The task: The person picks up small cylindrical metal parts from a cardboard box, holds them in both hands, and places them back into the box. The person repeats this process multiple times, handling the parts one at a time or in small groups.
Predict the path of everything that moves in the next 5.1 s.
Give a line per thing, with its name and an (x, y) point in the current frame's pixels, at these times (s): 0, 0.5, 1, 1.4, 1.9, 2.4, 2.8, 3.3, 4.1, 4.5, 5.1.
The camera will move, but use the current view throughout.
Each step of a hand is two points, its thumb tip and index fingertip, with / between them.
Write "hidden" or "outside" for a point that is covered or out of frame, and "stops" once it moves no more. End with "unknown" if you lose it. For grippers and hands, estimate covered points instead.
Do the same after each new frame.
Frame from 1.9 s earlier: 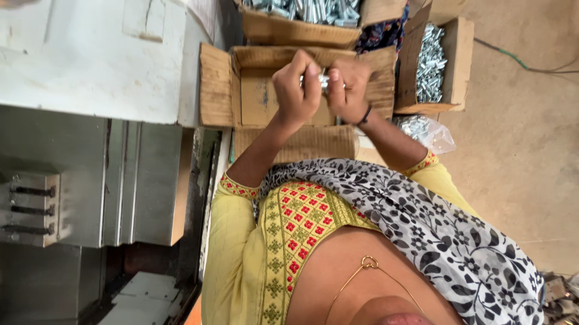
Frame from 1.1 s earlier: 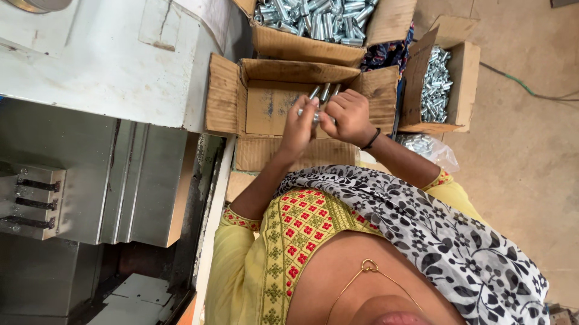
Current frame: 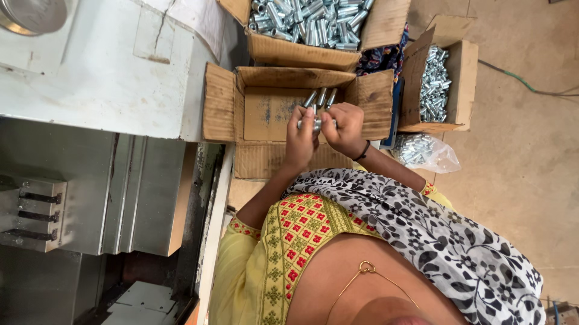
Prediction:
threaded metal plug: (303, 125) (318, 131) (300, 119) (302, 122) (303, 122) (302, 123) (302, 113) (296, 110) (303, 110) stops
silver metal sleeve: (323, 125) (328, 122) (322, 117) (323, 120) (321, 121) (320, 123) (337, 112) (334, 117) hidden hidden hidden
silver metal sleeve: hidden hidden hidden hidden hidden hidden hidden (332, 16) (331, 122) (327, 118) (325, 115)
left hand: (307, 111)/(312, 119) (329, 125)/(318, 120) (306, 106)/(306, 113) (309, 111)/(305, 117) (311, 112)/(307, 117) (310, 111)/(306, 115) (310, 105)/(304, 107) (295, 100)/(305, 105) (312, 111)/(311, 107) stops
right hand: (323, 112)/(330, 124) (330, 106)/(328, 129) (327, 121)/(323, 109) (326, 125)/(317, 115) (326, 123)/(317, 117) (325, 121)/(320, 114) (332, 114)/(328, 110) (323, 22)/(330, 13) (335, 111)/(325, 106) (326, 125)/(324, 113) (329, 114)/(331, 109)

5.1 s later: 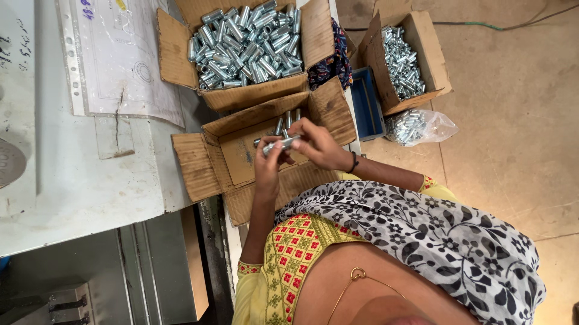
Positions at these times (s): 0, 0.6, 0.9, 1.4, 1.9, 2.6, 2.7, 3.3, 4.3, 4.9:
threaded metal plug: (271, 148) (265, 154) (267, 156) (271, 152) (273, 153) (270, 153) (273, 151) (274, 152) (266, 142) (275, 134)
silver metal sleeve: (289, 142) (282, 149) (283, 153) (286, 151) (289, 152) (287, 150) (289, 150) (289, 151) (279, 142) (279, 140)
left hand: (278, 143)/(280, 140) (269, 147)/(275, 147) (272, 149)/(276, 149) (276, 146)/(279, 147) (279, 147)/(282, 149) (275, 145)/(279, 147) (278, 146)/(281, 148) (278, 145)/(282, 147) (265, 136)/(273, 132) (267, 120)/(280, 128)
right hand: (292, 141)/(292, 136) (291, 152)/(300, 146) (291, 150)/(298, 147) (292, 149)/(298, 149) (294, 146)/(299, 147) (295, 150)/(298, 147) (296, 148)/(301, 148) (293, 143)/(302, 152) (289, 120)/(294, 144) (279, 131)/(292, 128)

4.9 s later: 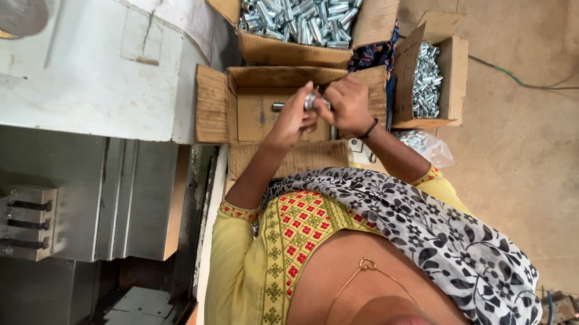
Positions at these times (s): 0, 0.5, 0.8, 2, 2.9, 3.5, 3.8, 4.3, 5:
threaded metal plug: (308, 101) (295, 106) (297, 106) (295, 106) (298, 104) (298, 102) (302, 107) (297, 114) (295, 114)
silver metal sleeve: (321, 104) (314, 105) (316, 106) (316, 107) (314, 132) stops
silver metal sleeve: hidden hidden hidden hidden hidden (328, 88) (325, 107) (316, 116) (315, 115)
left hand: (306, 83)/(315, 97) (296, 94)/(301, 100) (299, 95)/(301, 100) (301, 93)/(304, 103) (303, 96)/(306, 97) (305, 102)/(310, 98) (306, 107)/(312, 104) (307, 108)/(309, 113) (304, 104)/(308, 113)
right hand: (317, 97)/(330, 99) (319, 107)/(313, 100) (319, 109)/(312, 97) (315, 108)/(315, 105) (340, 51)/(344, 51) (334, 94)/(330, 86) (327, 113)/(324, 101) (323, 121)/(319, 108) (319, 116)/(315, 108)

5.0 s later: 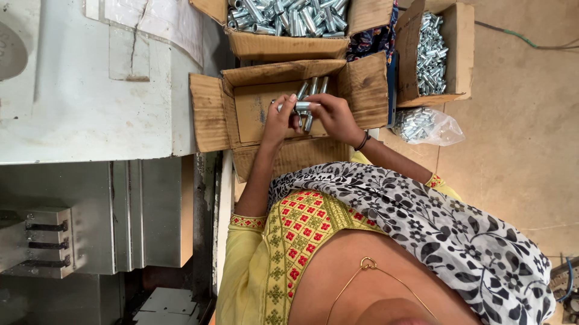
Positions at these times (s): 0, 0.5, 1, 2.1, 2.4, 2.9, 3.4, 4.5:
threaded metal plug: (285, 107) (284, 111) (281, 120) (284, 117) (289, 117) (290, 114) stops
left hand: (293, 96)/(298, 105) (295, 102)/(296, 107) (293, 112)/(294, 113) (293, 107)/(293, 109) (297, 107)/(297, 111) (300, 105)/(299, 110) stops
right hand: (309, 108)/(304, 100) (311, 117)/(307, 109) (311, 119)/(309, 111) (315, 111)/(316, 114) stops

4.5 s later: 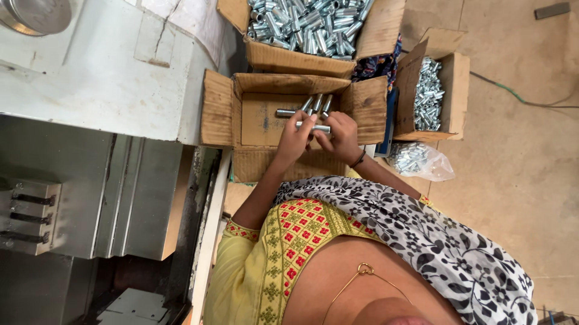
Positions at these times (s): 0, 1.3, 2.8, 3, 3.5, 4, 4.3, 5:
threaded metal plug: (303, 125) (299, 119) (294, 115) (297, 112) (289, 115) (294, 129) (293, 115) (299, 119)
silver metal sleeve: (321, 129) (318, 120) (326, 117) (329, 120) (329, 120) hidden hidden hidden
silver metal sleeve: hidden hidden hidden hidden (325, 40) (323, 113) (317, 124) (318, 124)
left hand: (313, 118)/(310, 126) (304, 107)/(306, 115) (301, 107)/(300, 113) (305, 106)/(302, 107) (302, 108)/(302, 112) (299, 128)/(294, 123) (294, 105)/(300, 108) (311, 116)/(311, 118)
right hand: (317, 129)/(327, 131) (320, 122)/(319, 119) (318, 119)/(315, 103) (327, 75)/(329, 62) (318, 40)/(327, 33) (320, 115)/(316, 106) (318, 130)/(316, 118) (318, 130)/(320, 122)

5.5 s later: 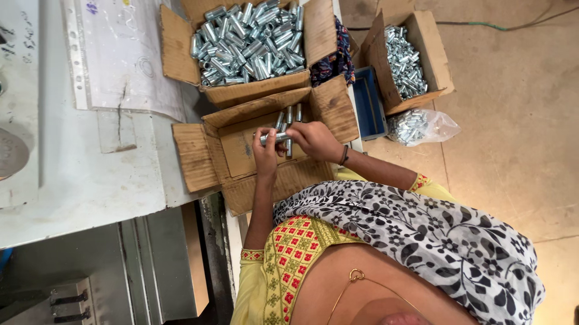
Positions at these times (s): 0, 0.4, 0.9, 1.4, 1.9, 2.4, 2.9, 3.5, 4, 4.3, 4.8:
threaded metal plug: (267, 139) (270, 141) (264, 142) (266, 144) (265, 142) (264, 141) (274, 142) (270, 143) (269, 131) (264, 129) (263, 114)
silver metal sleeve: (283, 136) (287, 138) (285, 138) (286, 139) (284, 138) (284, 138) (289, 140) (290, 142) (284, 127) (279, 126) (279, 111)
left hand: (271, 130)/(275, 133) (275, 133)/(277, 134) (271, 138)/(273, 135) (271, 137)/(274, 135) (271, 135)/(273, 135) (271, 135)/(273, 134) (281, 135)/(278, 136) (275, 132)/(278, 136) (272, 127)/(272, 123) (264, 120)/(271, 121) (262, 105)/(270, 106)
right hand: (291, 135)/(290, 136) (293, 138)/(288, 130) (291, 143)/(288, 133) (293, 141)/(284, 129) (288, 139)/(286, 142) (285, 141)/(282, 129) (289, 127)/(304, 145) (288, 141)/(300, 142) (287, 111)/(294, 136) (281, 113)/(287, 125) (283, 94)/(292, 110)

